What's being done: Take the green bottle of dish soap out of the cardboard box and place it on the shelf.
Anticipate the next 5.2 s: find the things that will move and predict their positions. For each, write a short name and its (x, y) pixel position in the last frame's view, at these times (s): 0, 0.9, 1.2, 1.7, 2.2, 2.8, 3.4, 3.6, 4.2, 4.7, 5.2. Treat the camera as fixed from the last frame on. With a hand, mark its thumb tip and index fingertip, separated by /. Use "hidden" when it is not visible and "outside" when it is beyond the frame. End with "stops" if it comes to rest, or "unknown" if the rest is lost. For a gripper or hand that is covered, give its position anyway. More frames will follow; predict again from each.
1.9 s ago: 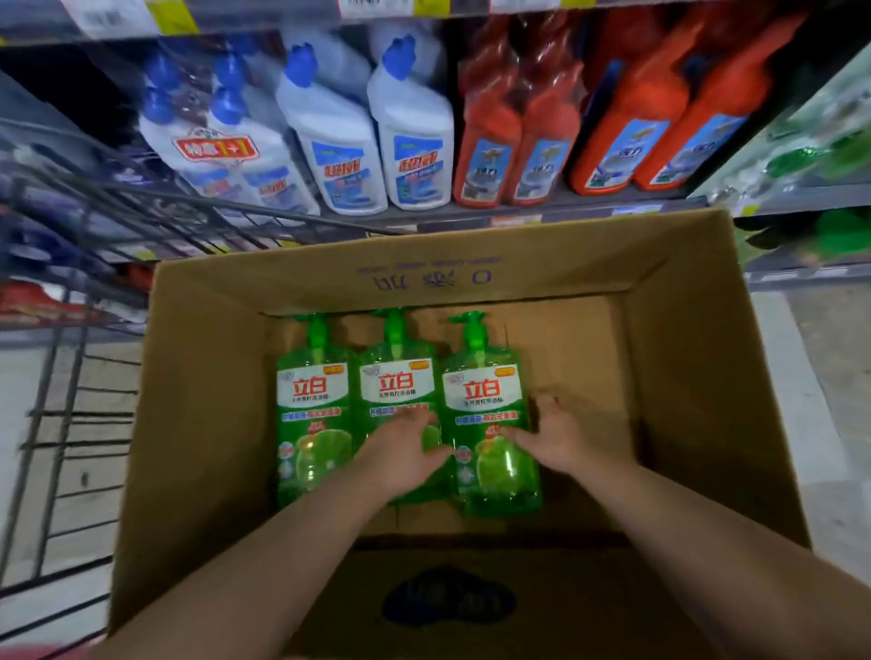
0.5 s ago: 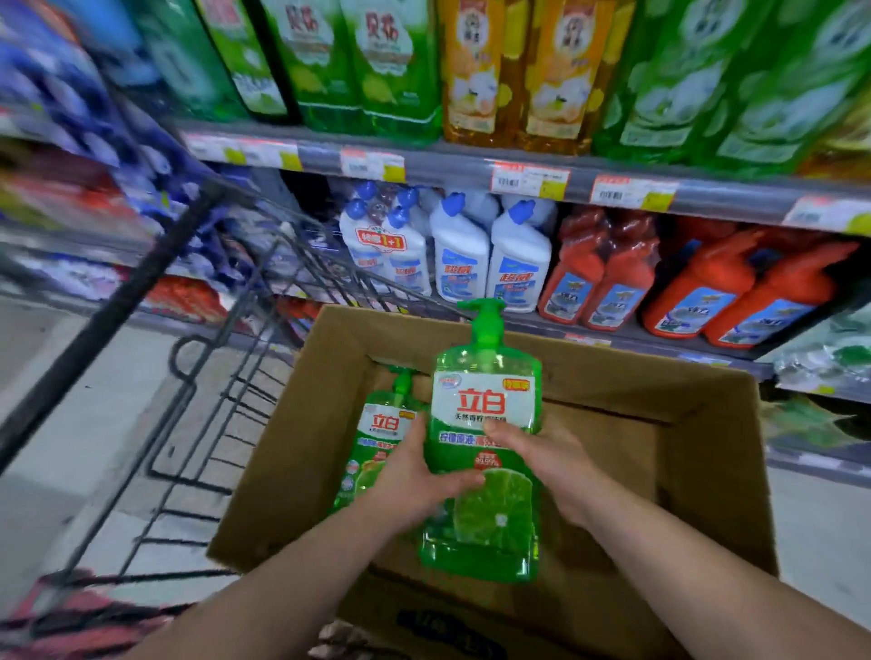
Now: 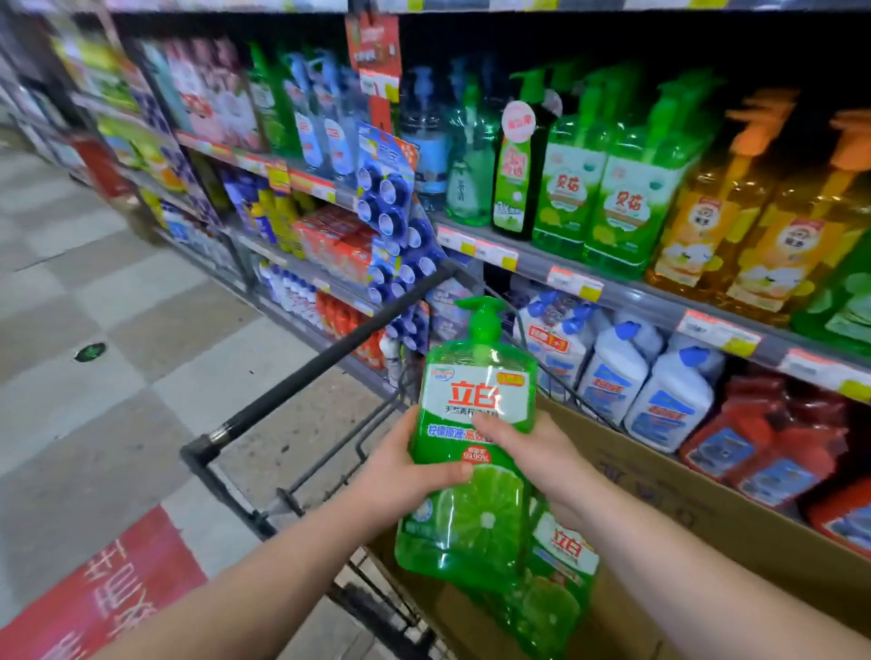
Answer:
green dish soap pump bottle: (472, 456) (20, 379) (13, 318) (97, 218) (144, 162) (213, 137) (280, 114) (287, 118) (295, 118) (311, 117) (313, 113)
left hand: (463, 482)/(454, 424) outside outside (81, 216)/(75, 195) (132, 162)/(141, 146) (206, 141)/(217, 124) (274, 131)/(276, 104) (280, 130)/(284, 110) (265, 100)/(268, 64) (267, 114)/(279, 82) (275, 103)/(283, 70)
right hand: (472, 419)/(478, 412) (4, 343)/(16, 337) outside/(12, 289) (86, 195)/(92, 195) (133, 147)/(146, 144) (212, 127)/(222, 117) (274, 120)/(288, 95) (282, 125)/(296, 101) (285, 129)/(309, 116) (300, 128)/(324, 119) (302, 125)/(326, 114)

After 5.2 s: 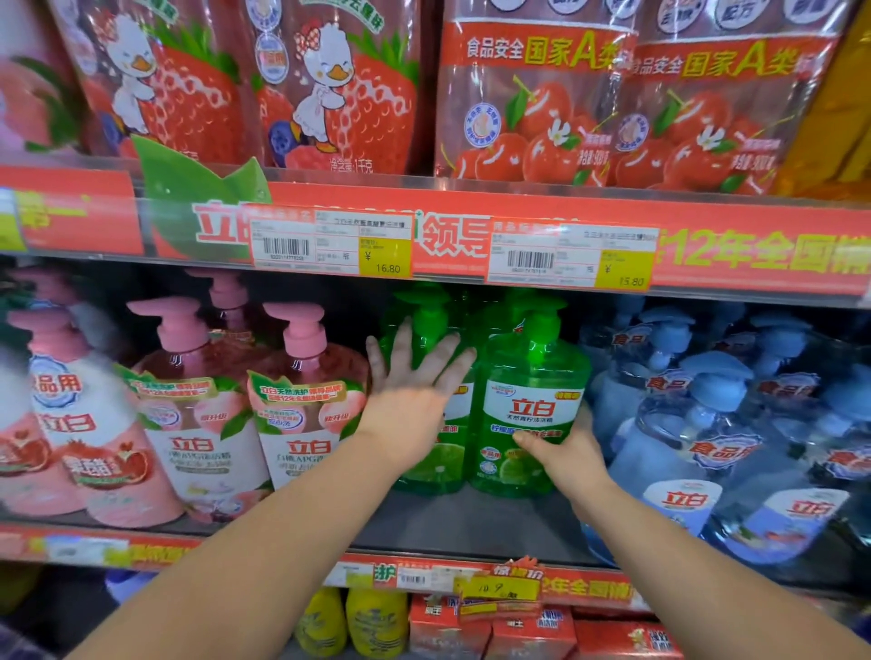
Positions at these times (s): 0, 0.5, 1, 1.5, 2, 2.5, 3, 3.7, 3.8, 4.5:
left hand: (432, 406)/(465, 338) (448, 418)/(473, 335) (497, 587)/(497, 518) outside unknown
right hand: (514, 437)/(554, 400) (514, 450)/(564, 403) (556, 618)/(578, 531) outside unknown

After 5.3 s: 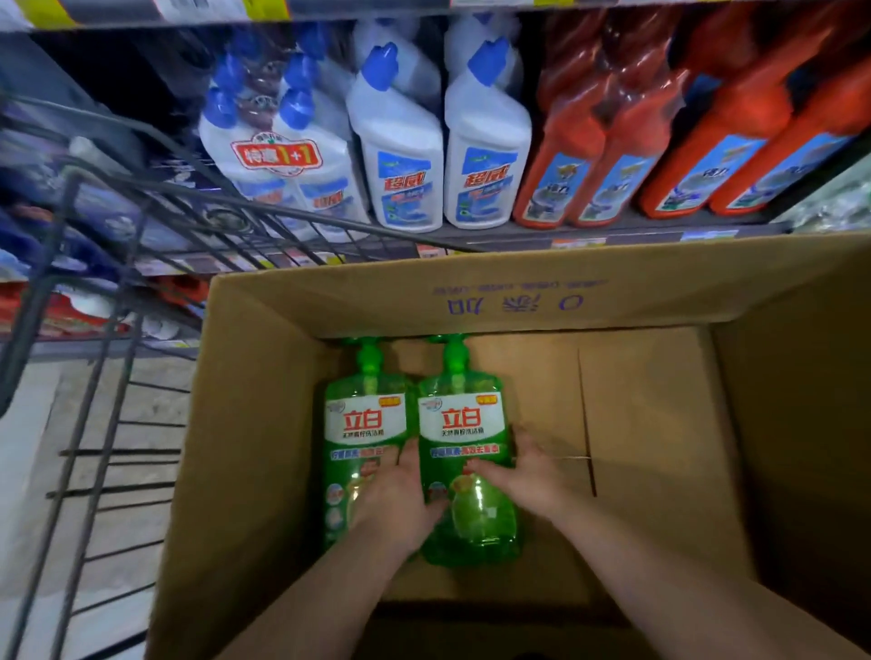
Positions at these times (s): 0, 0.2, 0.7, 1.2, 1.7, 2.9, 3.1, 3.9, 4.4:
green dish soap pump bottle: (465, 456) (466, 458) (481, 477) (505, 460) outside hidden hidden hidden outside
left hand: (448, 487)/(413, 426) (447, 483)/(416, 425) (479, 512)/(437, 447) (502, 513)/(464, 445) outside unknown
right hand: (464, 465)/(486, 434) (455, 449)/(471, 436) (472, 477)/(479, 453) (489, 458)/(512, 417) outside unknown

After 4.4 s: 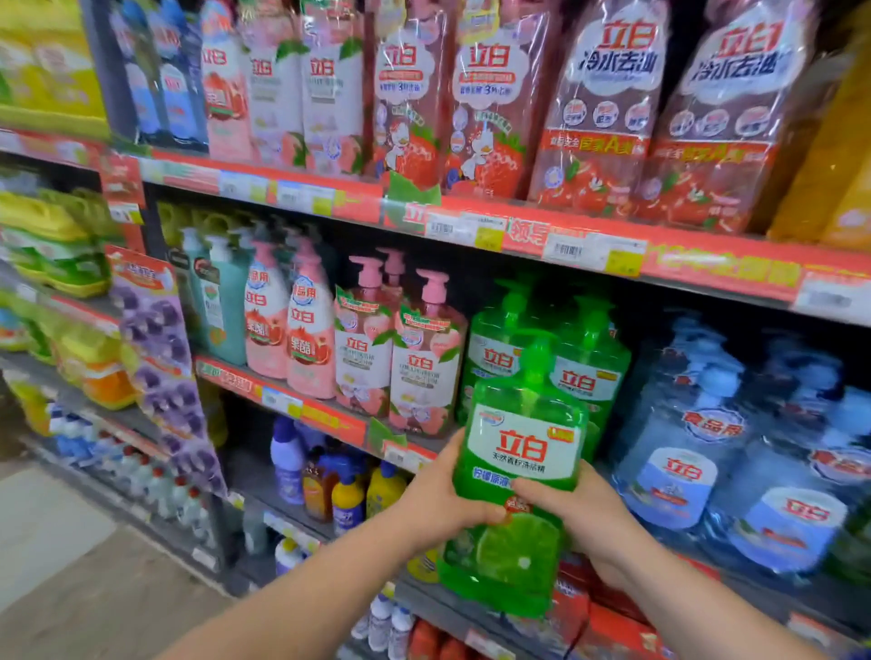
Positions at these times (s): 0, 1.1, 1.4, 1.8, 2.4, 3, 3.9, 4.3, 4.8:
green dish soap pump bottle: (514, 486) (497, 394) (493, 392) (492, 390) (487, 383) stops
left hand: (500, 518)/(479, 432) (484, 382)/(483, 312) (478, 376)/(480, 315) (479, 376)/(480, 314) (482, 428)/(471, 406) outside/(603, 602) unknown
right hand: (510, 494)/(515, 459) (484, 421)/(515, 394) (482, 418)/(513, 394) (483, 419)/(515, 396) (513, 461)/(539, 405) outside/(705, 636) unknown

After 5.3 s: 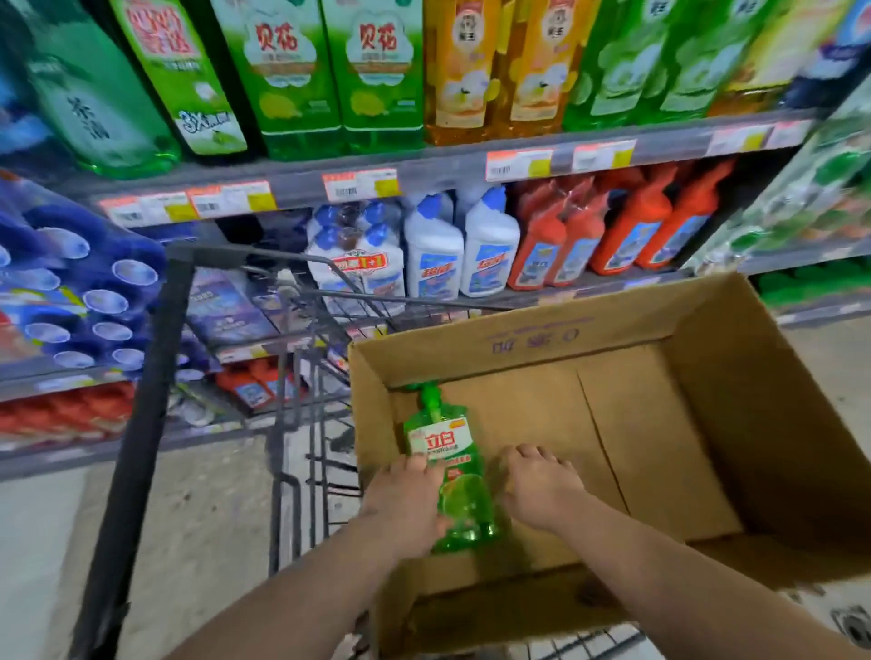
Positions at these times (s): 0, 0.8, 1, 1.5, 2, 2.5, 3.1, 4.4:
green dish soap pump bottle: (448, 469) (444, 473) (445, 474) (477, 480) (454, 417) (37, 588) hidden outside
left hand: (452, 512)/(441, 455) (459, 481)/(431, 475) (458, 480)/(435, 473) (493, 496)/(462, 476) (471, 439)/(441, 418) (51, 628)/outside unknown
right hand: (495, 491)/(505, 452) (445, 457)/(454, 446) (444, 462)/(452, 452) (473, 468)/(483, 448) (445, 394)/(468, 359) outside unknown

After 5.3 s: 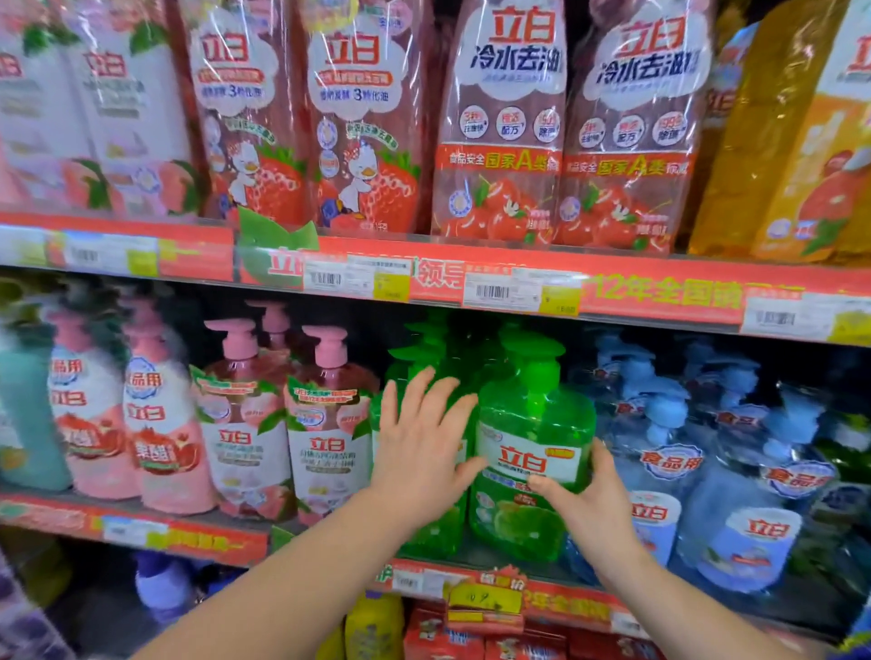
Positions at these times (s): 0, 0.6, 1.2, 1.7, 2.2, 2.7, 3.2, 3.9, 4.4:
green dish soap pump bottle: (531, 460) (522, 470) (522, 471) (516, 478) stops
pink peach soap pump bottle: (331, 433) (331, 433) (331, 433) (331, 433) (332, 442) (334, 438) (329, 442) (307, 440) (307, 440)
pink peach soap pump bottle: (245, 426) (245, 426) (245, 426) (245, 426) (245, 426) (252, 431) (246, 431) (222, 417) (222, 417)
left hand: (477, 474)/(461, 406) (470, 480)/(465, 414) (460, 482)/(469, 416) (445, 452)/(458, 406) (362, 400)/(316, 330) (268, 413)/(256, 361) (256, 398)/(250, 370) (313, 434)/(309, 366) (408, 440)/(402, 372)
right hand: (526, 479)/(554, 437) (519, 487)/(546, 433) (513, 459)/(543, 392) (511, 463)/(548, 397) (363, 432)/(358, 379) (322, 424)/(356, 351) (308, 425)/(354, 371) (334, 418)/(343, 370) (453, 456)/(459, 386)

